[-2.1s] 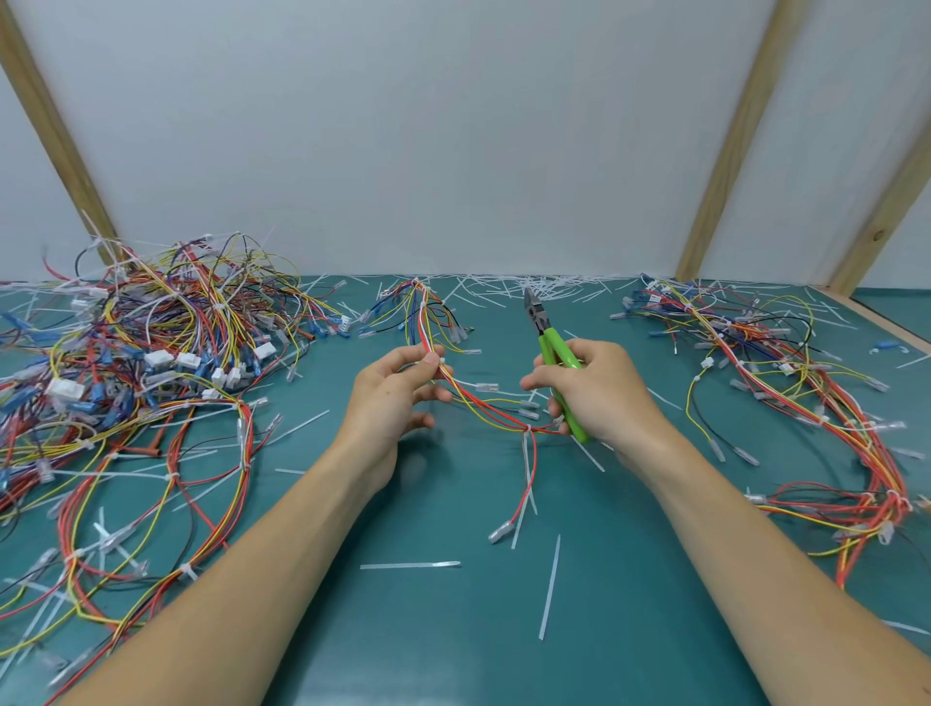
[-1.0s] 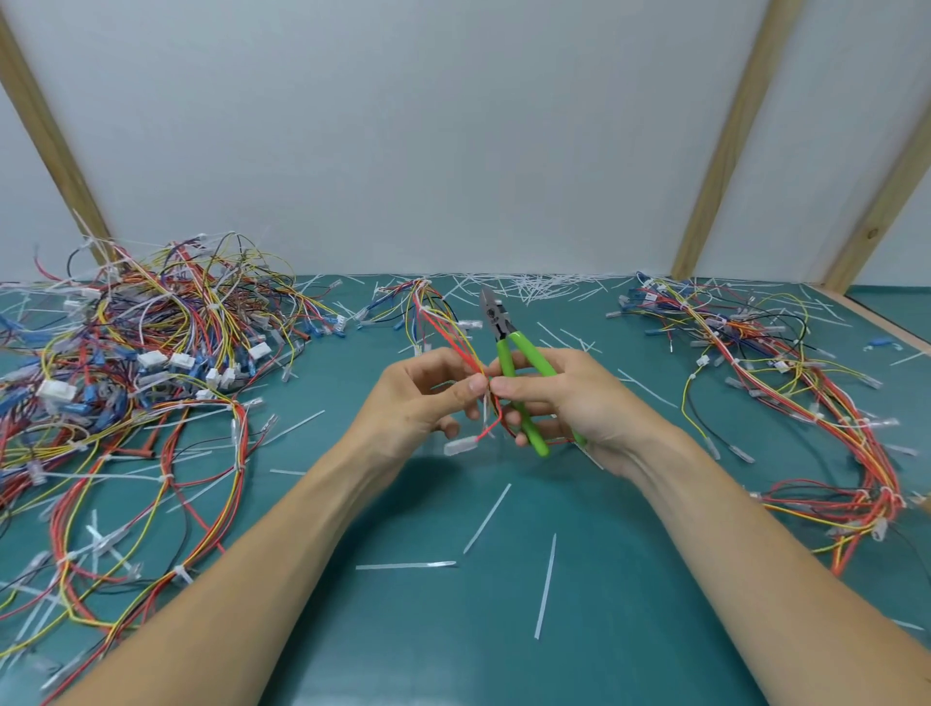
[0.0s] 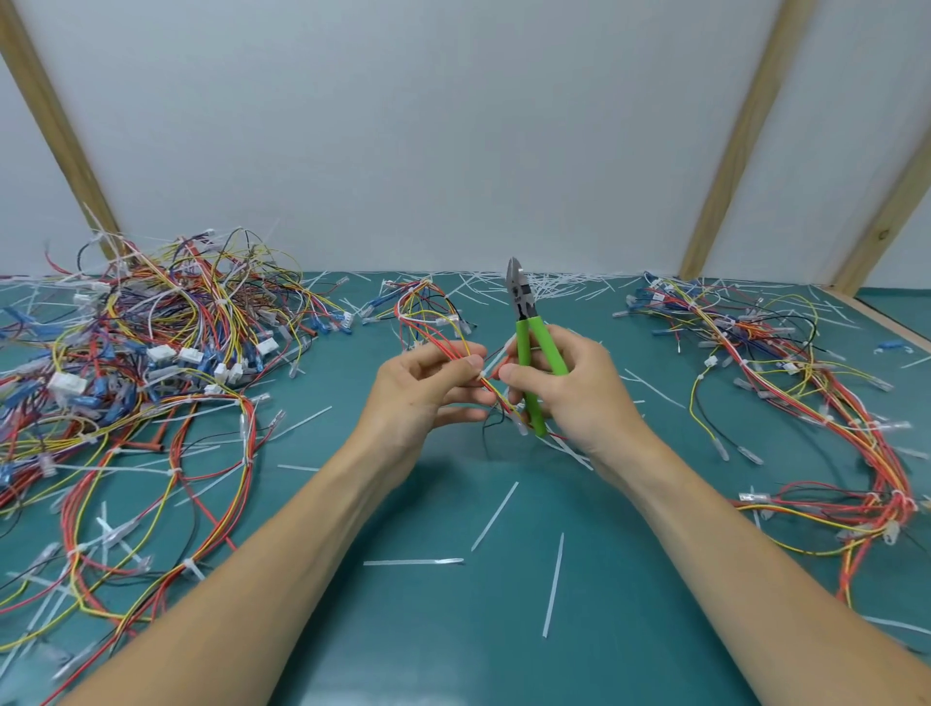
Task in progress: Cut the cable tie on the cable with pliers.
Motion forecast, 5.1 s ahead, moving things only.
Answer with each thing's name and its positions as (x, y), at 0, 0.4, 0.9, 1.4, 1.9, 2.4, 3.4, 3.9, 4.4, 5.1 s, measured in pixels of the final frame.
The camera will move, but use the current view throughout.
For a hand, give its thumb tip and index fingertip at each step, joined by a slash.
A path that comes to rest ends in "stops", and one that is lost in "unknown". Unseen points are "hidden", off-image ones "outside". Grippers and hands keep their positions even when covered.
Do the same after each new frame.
green-handled cutting pliers: (531, 338) (533, 343) (538, 341) (520, 370) (520, 388) (520, 393) (520, 403) stops
red and yellow wire harness: (473, 367) (481, 362) (475, 361) (443, 350) (440, 352) (438, 350) (448, 358) stops
left hand: (478, 363)/(482, 358) (500, 374)/(510, 348) (478, 358)/(479, 364) (443, 339)/(438, 357) (442, 343)/(436, 355) (444, 345)/(438, 357) (455, 358)/(447, 369) stops
right hand: (500, 372)/(508, 361) (498, 362)/(506, 363) (506, 350)/(513, 355) (516, 340)/(495, 383) (503, 371)/(509, 410) (506, 372)/(499, 412) (504, 384)/(511, 426) (505, 371)/(514, 428) (511, 350)/(519, 410) (517, 334)/(509, 399)

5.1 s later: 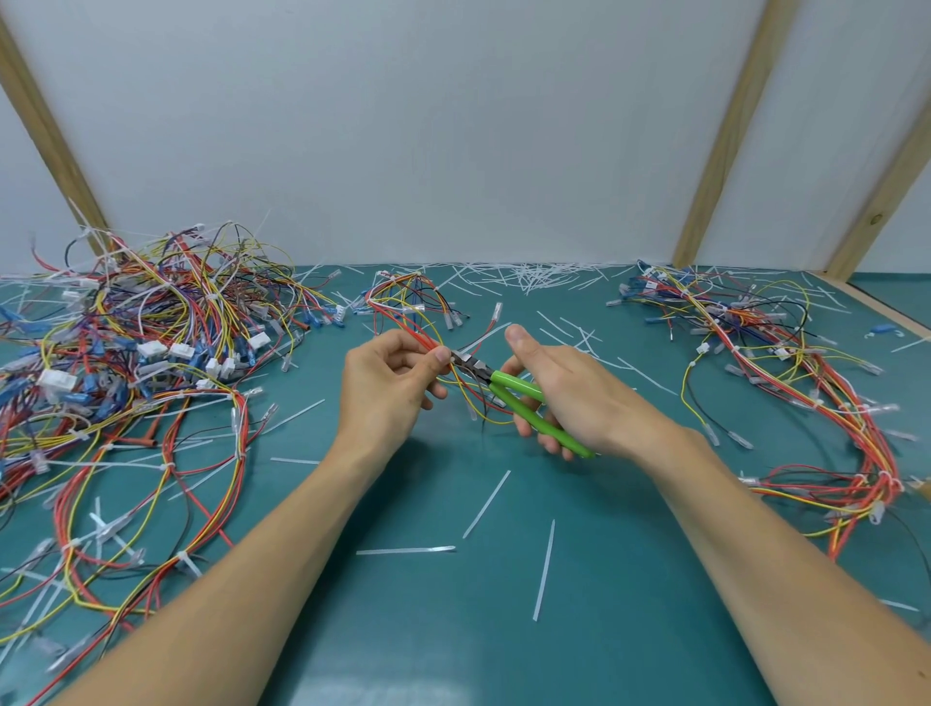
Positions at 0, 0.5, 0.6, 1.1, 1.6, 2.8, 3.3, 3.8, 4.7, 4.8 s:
green-handled cutting pliers: (511, 392) (514, 390) (513, 389) (581, 320) (575, 322) (549, 338) (523, 370) (614, 292) (501, 372) (503, 365)
red and yellow wire harness: (438, 349) (438, 350) (439, 350) (428, 351) (423, 353) (495, 375) (446, 423) (455, 468) (428, 488) (428, 490)
left hand: (445, 350)/(437, 363) (446, 349)/(437, 362) (446, 349)/(437, 361) (417, 333)/(417, 341) (418, 344)/(430, 335) (408, 357)/(423, 350) (407, 330)/(422, 333) (452, 352)/(465, 358) (448, 340)/(459, 346) (447, 340)/(458, 349)
right hand: (506, 323)/(500, 388) (514, 313)/(502, 380) (516, 312)/(501, 378) (559, 298)/(565, 325) (547, 325)/(547, 337) (534, 374)/(521, 358) (501, 394)/(495, 394) (562, 282)/(581, 300) (468, 375)/(476, 389) (472, 362)/(486, 387)

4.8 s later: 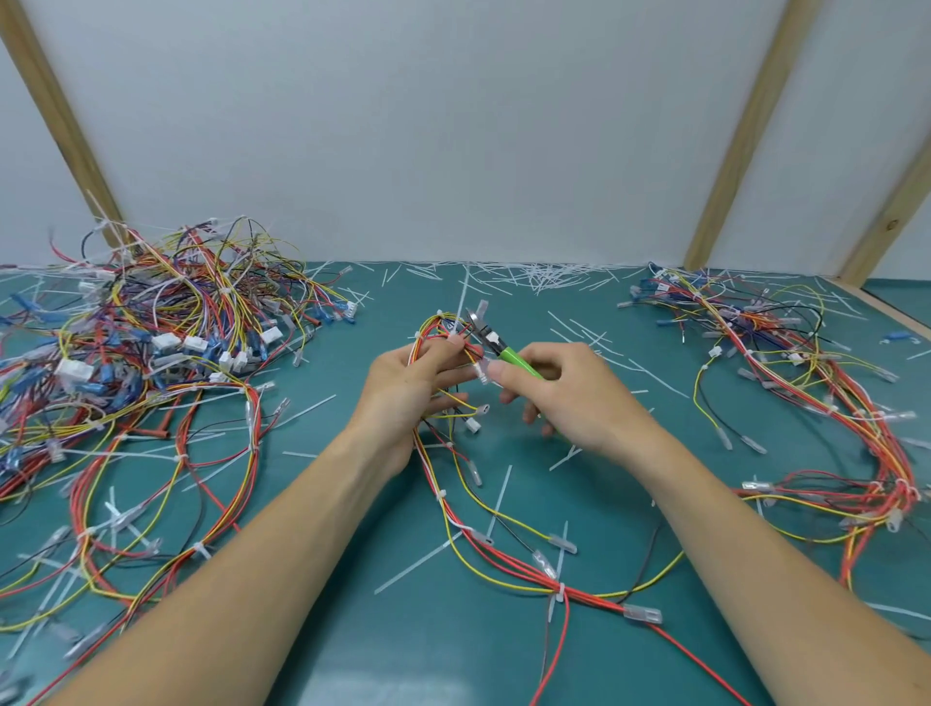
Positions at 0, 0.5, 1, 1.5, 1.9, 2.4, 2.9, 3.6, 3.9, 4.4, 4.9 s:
green-handled cutting pliers: (516, 364) (527, 367) (527, 363) (522, 374) (523, 379) (522, 379) (523, 379) (533, 340) (547, 333) (559, 334) (617, 326)
red and yellow wire harness: (439, 488) (442, 488) (442, 488) (440, 492) (439, 495) (439, 497) (439, 496) (436, 497) (442, 501) (448, 509) (486, 463)
left hand: (460, 338)/(471, 347) (457, 347)/(463, 351) (463, 350)/(469, 352) (464, 353)/(472, 359) (465, 352)/(470, 362) (467, 354)/(472, 364) (467, 355)/(472, 363) (433, 341)/(476, 347) (474, 344)/(499, 361) (523, 380)/(527, 391) (422, 392)/(467, 362)
right hand: (486, 361)/(499, 385) (501, 381)/(521, 366) (493, 369)/(517, 364) (488, 373)/(506, 378) (493, 355)/(497, 391) (495, 354)/(504, 397) (494, 355)/(502, 394) (503, 358)/(507, 360) (513, 345)/(521, 350) (524, 353)/(532, 351) (581, 336)/(585, 341)

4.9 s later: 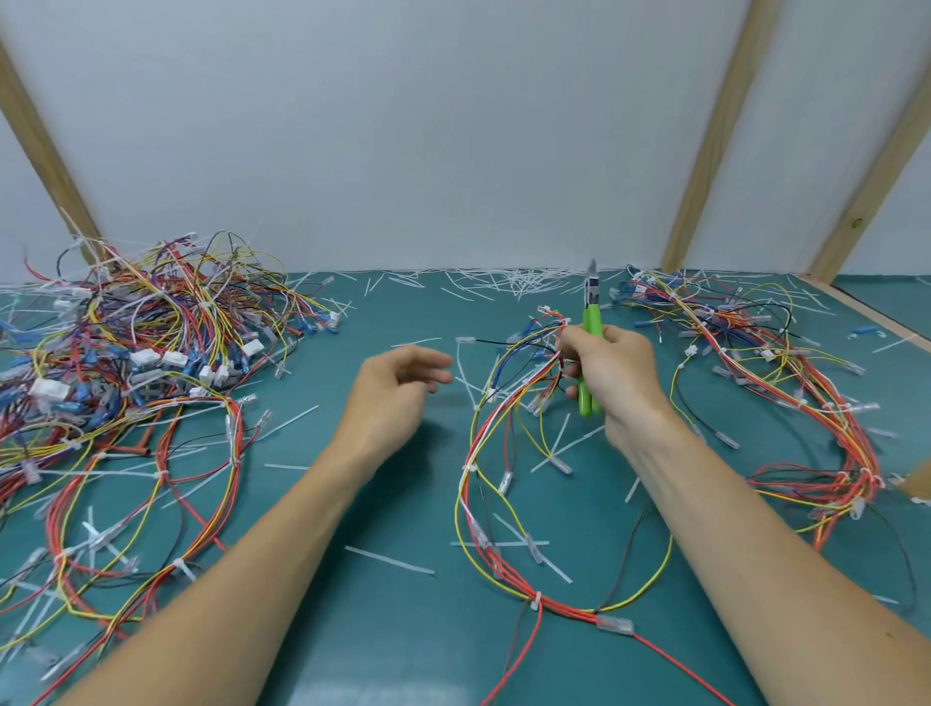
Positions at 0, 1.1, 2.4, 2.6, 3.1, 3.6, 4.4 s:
green-handled cutting pliers: (592, 329) (541, 318) (512, 351) (512, 351) (509, 362) (509, 365) (594, 332)
red and yellow wire harness: (468, 467) (454, 485) (461, 475) (459, 475) (457, 478) (457, 478) (466, 469)
left hand: (403, 400)/(447, 369) (428, 334)/(433, 341) (430, 333)/(450, 345) (427, 331)/(452, 347) (425, 332)/(450, 357) (425, 331)/(450, 357) (454, 340)/(478, 358)
right hand: (558, 339)/(562, 345) (519, 333)/(538, 326) (488, 368)/(500, 331) (488, 367)/(499, 337) (485, 375)/(499, 365) (484, 375)/(492, 362) (556, 324)/(560, 343)

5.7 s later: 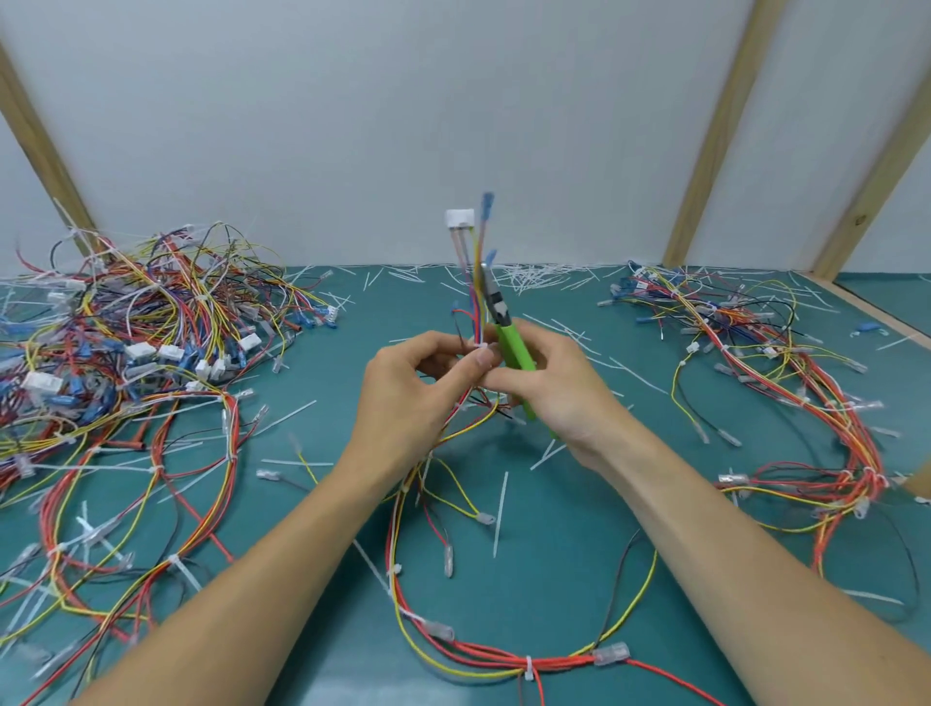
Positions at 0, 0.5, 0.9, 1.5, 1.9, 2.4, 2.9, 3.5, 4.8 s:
green-handled cutting pliers: (511, 339) (544, 335) (580, 373) (586, 399) stops
red and yellow wire harness: (400, 509) (384, 505) (388, 499) (397, 501) (403, 500) (436, 489) (441, 469) (456, 470) (497, 442)
left hand: (487, 351)/(483, 354) (397, 326)/(407, 347) (427, 326)/(433, 346) (456, 349)/(468, 330) (464, 347)/(458, 340) (485, 370)/(497, 369) (467, 355)/(482, 347) (458, 347)/(463, 327) (508, 389)/(505, 409)
right hand: (474, 377)/(472, 344) (518, 306)/(520, 327) (549, 375)/(581, 363) (479, 337)/(483, 347) (488, 339)/(487, 342) (512, 315)/(500, 306) (525, 302)/(509, 292) (454, 365)/(460, 382) (526, 308)/(523, 320)

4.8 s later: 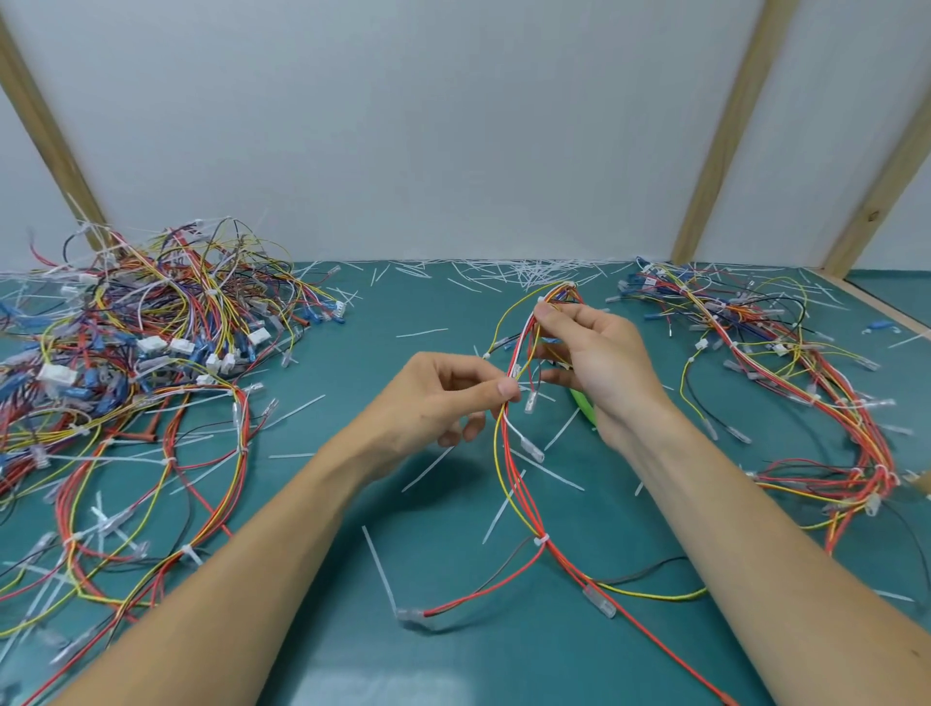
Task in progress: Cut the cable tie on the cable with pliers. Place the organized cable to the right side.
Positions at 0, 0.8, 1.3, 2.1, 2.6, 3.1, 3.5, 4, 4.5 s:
red and yellow wire harness: (505, 437) (442, 349) (444, 372) (590, 420) (709, 270) (867, 363) (710, 309) stops
left hand: (517, 384)/(514, 404) (386, 311)/(394, 314) (474, 329)/(500, 315) (533, 431)/(541, 427) (585, 348)/(595, 375) (896, 505)/(888, 500) (532, 360)/(560, 356) (381, 379)/(401, 371) (226, 316)/(208, 359)
right hand: (535, 303)/(533, 315) (471, 358)/(450, 397) (559, 297)/(517, 333) (594, 290)/(605, 346) (772, 143)/(753, 186) (748, 254)/(746, 256) (677, 321)/(686, 311) (449, 340)/(443, 334) (417, 365)/(407, 365)

